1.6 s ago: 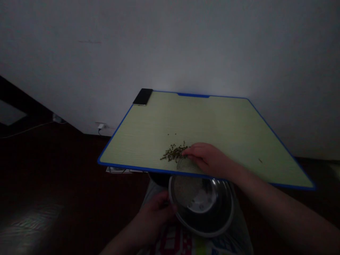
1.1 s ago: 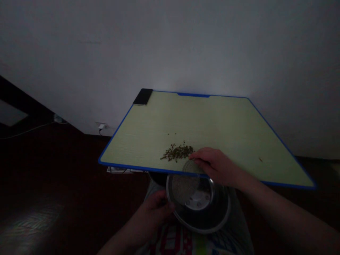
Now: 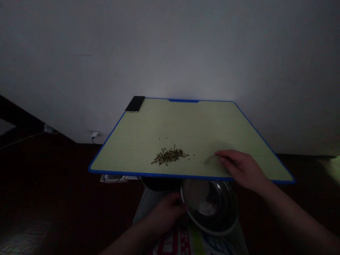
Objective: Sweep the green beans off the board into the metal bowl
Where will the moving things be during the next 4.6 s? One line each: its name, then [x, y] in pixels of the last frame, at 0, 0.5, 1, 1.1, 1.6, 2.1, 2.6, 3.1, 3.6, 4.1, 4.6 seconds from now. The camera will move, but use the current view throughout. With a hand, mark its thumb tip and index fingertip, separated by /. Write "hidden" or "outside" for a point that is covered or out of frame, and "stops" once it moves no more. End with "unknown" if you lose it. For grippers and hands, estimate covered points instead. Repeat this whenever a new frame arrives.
clear plastic protractor: [216, 162] [209, 149] [205, 149] [205, 149] [206, 148] [196, 149] [195, 152] [192, 152] [191, 154] stops
shiny steel bowl: [209, 204] [225, 199] [220, 189] [219, 188] [216, 188] stops
metal bowl containing green beans: [160, 183] [160, 183] [160, 183] [160, 183] [160, 183] [160, 184] [169, 191] [170, 195] stops
left hand: [197, 206]/[195, 203] [217, 200]/[211, 196] [201, 179]/[201, 177] [201, 180]/[200, 179] [178, 199]/[178, 201] [157, 188]/[153, 188] [159, 200]/[160, 195] [160, 206]/[160, 200] [161, 208]/[162, 199] [160, 209]/[160, 202] [159, 207]/[159, 202]
right hand: [221, 157]/[213, 156] [213, 145]/[206, 144] [208, 144]/[202, 143] [208, 144]/[202, 143] [209, 144]/[203, 142] [198, 144]/[192, 143] [197, 148]/[190, 147] [194, 147]/[188, 145] [194, 148]/[187, 148] [191, 148]/[185, 148] [194, 150]/[188, 148]

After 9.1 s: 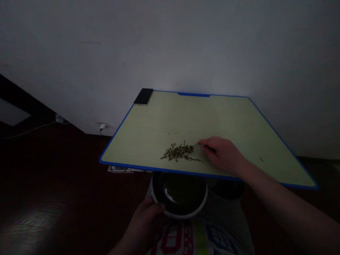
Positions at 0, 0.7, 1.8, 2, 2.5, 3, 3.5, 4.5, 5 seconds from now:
clear plastic protractor: [200, 151] [195, 152] [189, 154] [188, 154] [183, 153] [181, 153] [178, 153] [202, 150] [213, 158]
metal bowl containing green beans: [179, 193] [179, 193] [179, 194] [179, 194] [177, 193] [176, 192] [173, 193] stops
pile of green mung beans: [178, 152] [177, 151] [176, 152] [175, 152] [173, 153] [172, 153] [171, 153] [173, 151] [173, 151]
right hand: [201, 146]/[195, 146] [197, 148]/[190, 147] [190, 150]/[183, 149] [188, 150]/[181, 149] [182, 150]/[176, 148] [179, 149]/[174, 148] [175, 149]/[170, 149] [204, 145]/[197, 145] [213, 152]/[208, 152]

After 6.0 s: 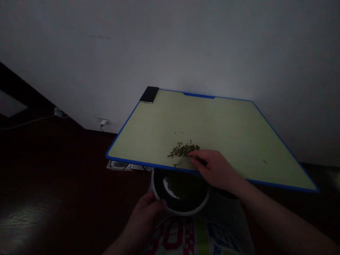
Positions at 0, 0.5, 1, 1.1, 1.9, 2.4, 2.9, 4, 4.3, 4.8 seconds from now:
clear plastic protractor: [188, 163] [201, 160] [183, 161] [182, 161] [183, 162] [185, 158] [180, 154] [177, 153] [175, 156] [178, 164]
pile of green mung beans: [184, 150] [184, 150] [184, 150] [184, 150] [184, 150] [180, 152] [177, 152] [176, 153] [174, 154] [186, 150]
right hand: [192, 159]/[185, 158] [205, 154]/[198, 154] [188, 156]/[180, 155] [187, 156]/[179, 155] [189, 158]/[181, 156] [188, 152]/[181, 150] [183, 149]/[177, 148] [181, 149]/[174, 147] [177, 150]/[171, 150] [182, 158]/[173, 158]

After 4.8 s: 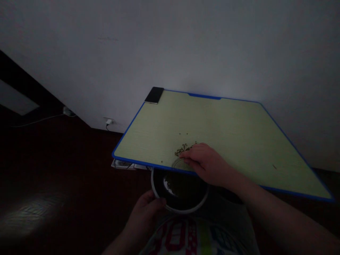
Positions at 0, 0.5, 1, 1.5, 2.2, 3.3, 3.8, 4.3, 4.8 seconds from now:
clear plastic protractor: [182, 164] [168, 157] [174, 165] [222, 147] [236, 167] [211, 143] [191, 142] [194, 127] [187, 138]
metal bowl containing green beans: [180, 189] [174, 187] [174, 187] [177, 187] [191, 192] [191, 189] [186, 190] [185, 190] [183, 189]
left hand: [169, 199]/[169, 192] [164, 198]/[165, 192] [165, 197]/[165, 192] [166, 197]/[167, 192] [182, 201]/[181, 194] [181, 196]/[181, 190] [175, 198]/[176, 191] [174, 197]/[175, 191] [172, 198]/[173, 191]
right hand: [186, 158]/[177, 159] [170, 154]/[164, 155] [181, 161]/[172, 162] [228, 145]/[219, 144] [251, 168]/[238, 167] [220, 142]/[213, 138] [198, 142]/[190, 139] [199, 126]/[192, 123] [190, 135]/[181, 133]

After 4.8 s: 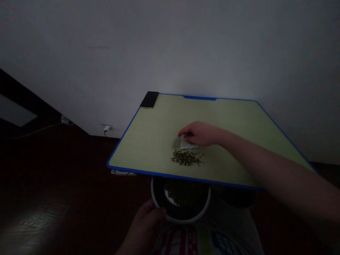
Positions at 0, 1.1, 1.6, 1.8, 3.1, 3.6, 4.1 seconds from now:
clear plastic protractor: [183, 143] [217, 157] [230, 160] [235, 164] [231, 165] [228, 166] [228, 163]
metal bowl containing green beans: [181, 198] [189, 200] [192, 202] stops
left hand: [169, 209]/[170, 201] [179, 210]/[179, 203] [181, 211]/[180, 203] [181, 210]/[180, 203] stops
right hand: [186, 139]/[177, 137] [218, 153]/[209, 152] [232, 157]/[222, 158] [240, 159]/[228, 157] [237, 162]/[226, 159] [235, 163]/[222, 160] [234, 160]/[222, 156]

